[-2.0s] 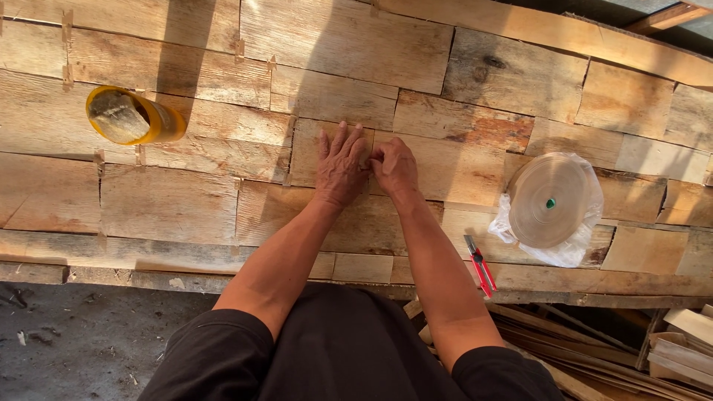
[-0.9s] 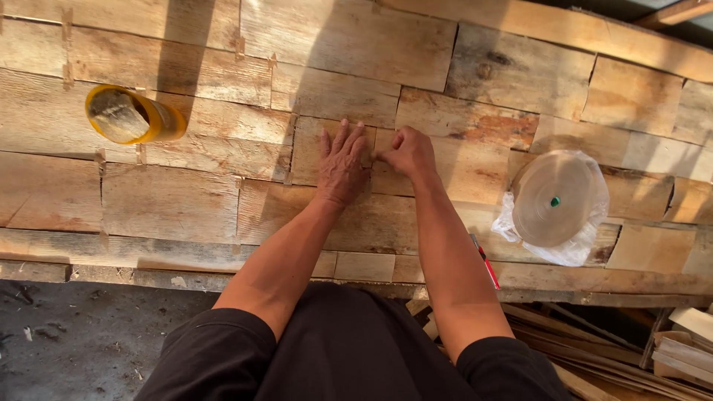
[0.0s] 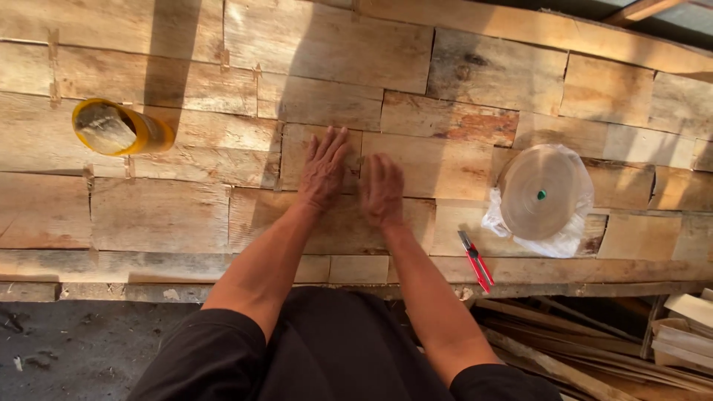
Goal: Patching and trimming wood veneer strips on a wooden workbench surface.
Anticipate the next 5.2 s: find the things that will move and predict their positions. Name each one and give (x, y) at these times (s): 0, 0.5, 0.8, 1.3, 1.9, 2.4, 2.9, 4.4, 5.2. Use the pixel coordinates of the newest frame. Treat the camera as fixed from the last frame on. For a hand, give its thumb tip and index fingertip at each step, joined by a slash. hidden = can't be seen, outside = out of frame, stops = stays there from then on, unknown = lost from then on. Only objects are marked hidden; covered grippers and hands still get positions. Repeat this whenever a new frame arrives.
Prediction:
red utility knife: (477, 261) (477, 261) (477, 261) (478, 259) (403, 186) (396, 173) (394, 168) stops
left hand: (340, 165)/(347, 143) (339, 165)/(348, 145) (352, 171)/(346, 140) (338, 231)/(323, 194) (340, 235)/(326, 200) (340, 236)/(326, 199) stops
right hand: (363, 177)/(373, 155) (336, 219)/(356, 184) (420, 240)/(439, 227) (473, 265)/(485, 257) (393, 189)/(401, 184) (387, 180)/(397, 170) stops

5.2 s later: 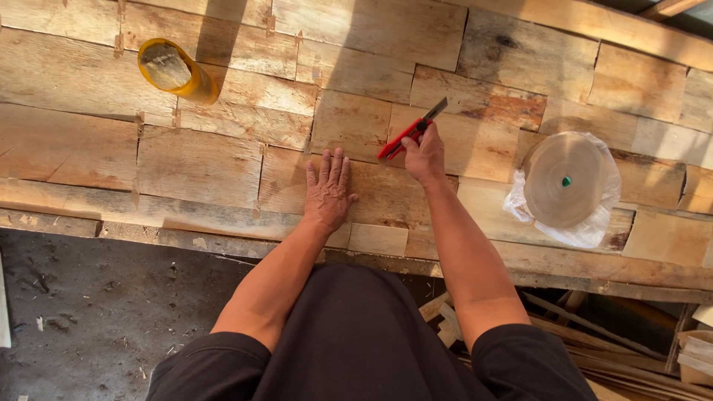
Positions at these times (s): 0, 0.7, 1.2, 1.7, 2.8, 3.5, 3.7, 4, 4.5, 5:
red utility knife: (412, 130) (405, 139) (416, 129) (419, 111) (414, 111) (422, 107) (419, 107) (414, 109) (417, 112) (424, 130)
right hand: (403, 142)/(413, 134) (404, 142)/(413, 133) (408, 139)/(416, 129) (414, 112)/(425, 103) (413, 113)/(422, 105) (414, 115)/(425, 107) (411, 114)/(422, 105) (409, 114)/(420, 105) (413, 117)/(423, 105) (419, 137)/(426, 128)

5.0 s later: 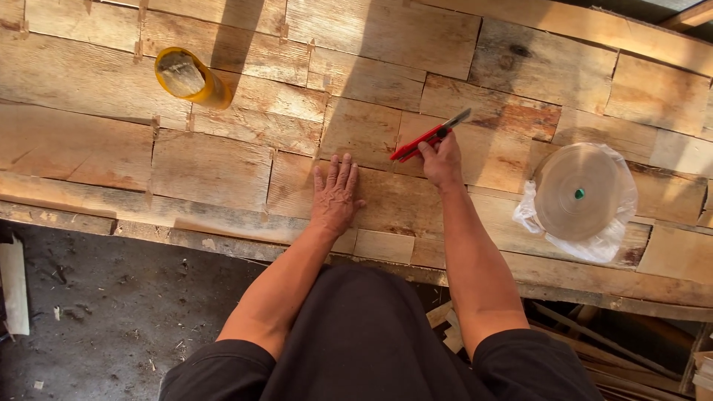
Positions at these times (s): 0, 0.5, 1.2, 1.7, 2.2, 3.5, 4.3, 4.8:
red utility knife: (429, 137) (419, 145) (414, 148) (409, 142) (349, 130) (343, 134) (311, 156) (295, 165)
left hand: (365, 201)/(356, 163) (364, 203)/(355, 164) (362, 202)/(352, 164) (350, 201)/(349, 169) (309, 217)/(305, 187) (291, 227)/(292, 203) (288, 209)/(232, 187) (286, 208)/(237, 188)
right hand: (423, 143)/(431, 134) (413, 150)/(424, 141) (406, 159)/(415, 147) (395, 153)/(404, 141) (345, 134)/(356, 122) (341, 138)/(350, 126) (308, 165)/(311, 149) (291, 175)/(294, 163)

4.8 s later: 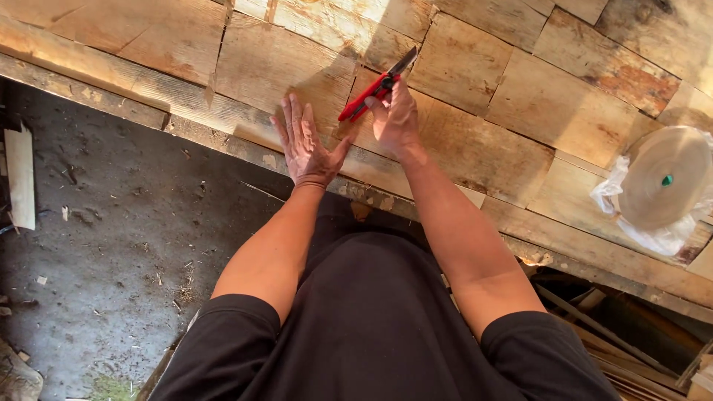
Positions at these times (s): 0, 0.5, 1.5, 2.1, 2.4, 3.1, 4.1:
red utility knife: (377, 87) (403, 87) (362, 121) (359, 123) (357, 115) (387, 51) (387, 49)
left hand: (354, 135)/(308, 101) (318, 135)/(302, 94) (306, 167)/(303, 121) (307, 168)/(306, 121) (309, 166)/(306, 120) (307, 153)/(332, 121) (317, 151)/(337, 121)
right hand: (368, 98)/(377, 84) (388, 92)/(403, 82) (355, 128)/(369, 120) (349, 132)/(357, 123) (355, 121)/(364, 110) (379, 55)/(399, 42) (379, 55)/(395, 48)

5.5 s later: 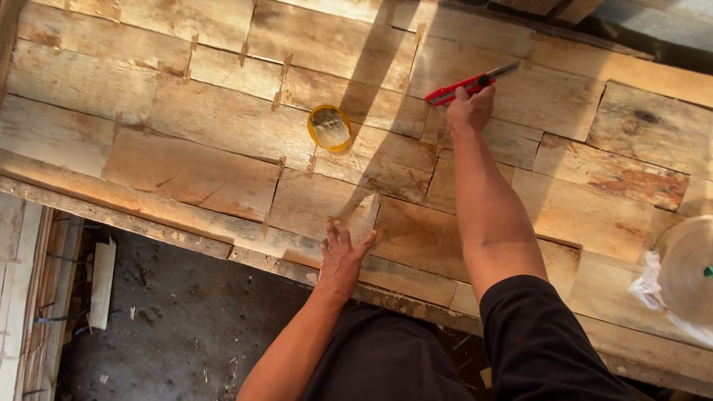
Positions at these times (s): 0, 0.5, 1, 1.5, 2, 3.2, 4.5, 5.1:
red utility knife: (468, 86) (468, 85) (465, 83) (455, 66) (444, 52) (494, 139) stops
left hand: (339, 260)/(372, 229) (340, 259)/(374, 227) (338, 257)/(373, 227) (336, 254)/(369, 226) (334, 252)/(365, 222) (334, 230)/(317, 193) (305, 189)/(272, 161) (338, 212)/(315, 175)
right hand: (458, 83)/(480, 76) (459, 84)/(481, 81) (449, 92)/(461, 82) (442, 66)/(456, 59) (428, 58)/(443, 51) (464, 168)/(488, 153) (413, 227)/(434, 203) (415, 228)/(435, 203)

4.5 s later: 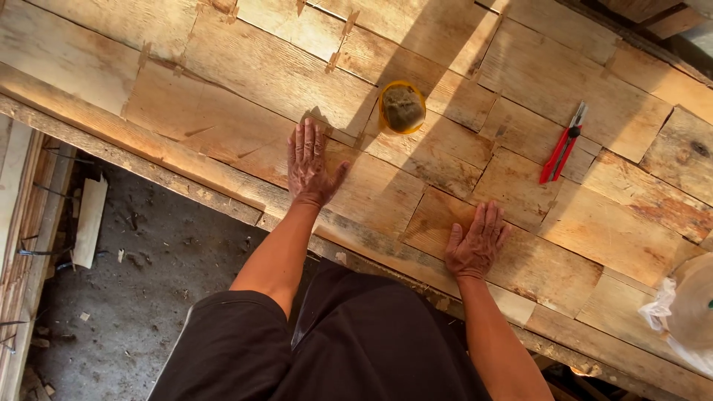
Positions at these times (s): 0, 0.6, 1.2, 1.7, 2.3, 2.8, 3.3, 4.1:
left hand: (347, 161)/(316, 124) (381, 195)/(363, 149) (411, 207)/(404, 166) (397, 213)/(395, 169) (427, 234)/(416, 187) (348, 183)/(322, 146) (349, 187)/(331, 141) (417, 240)/(420, 197)
right hand: (456, 224)/(483, 203) (458, 225)/(486, 203) (459, 227)/(485, 206) (456, 225)/(482, 204) (460, 223)/(487, 204) (457, 225)/(483, 205) (456, 227)/(482, 206) (472, 243)/(509, 230)

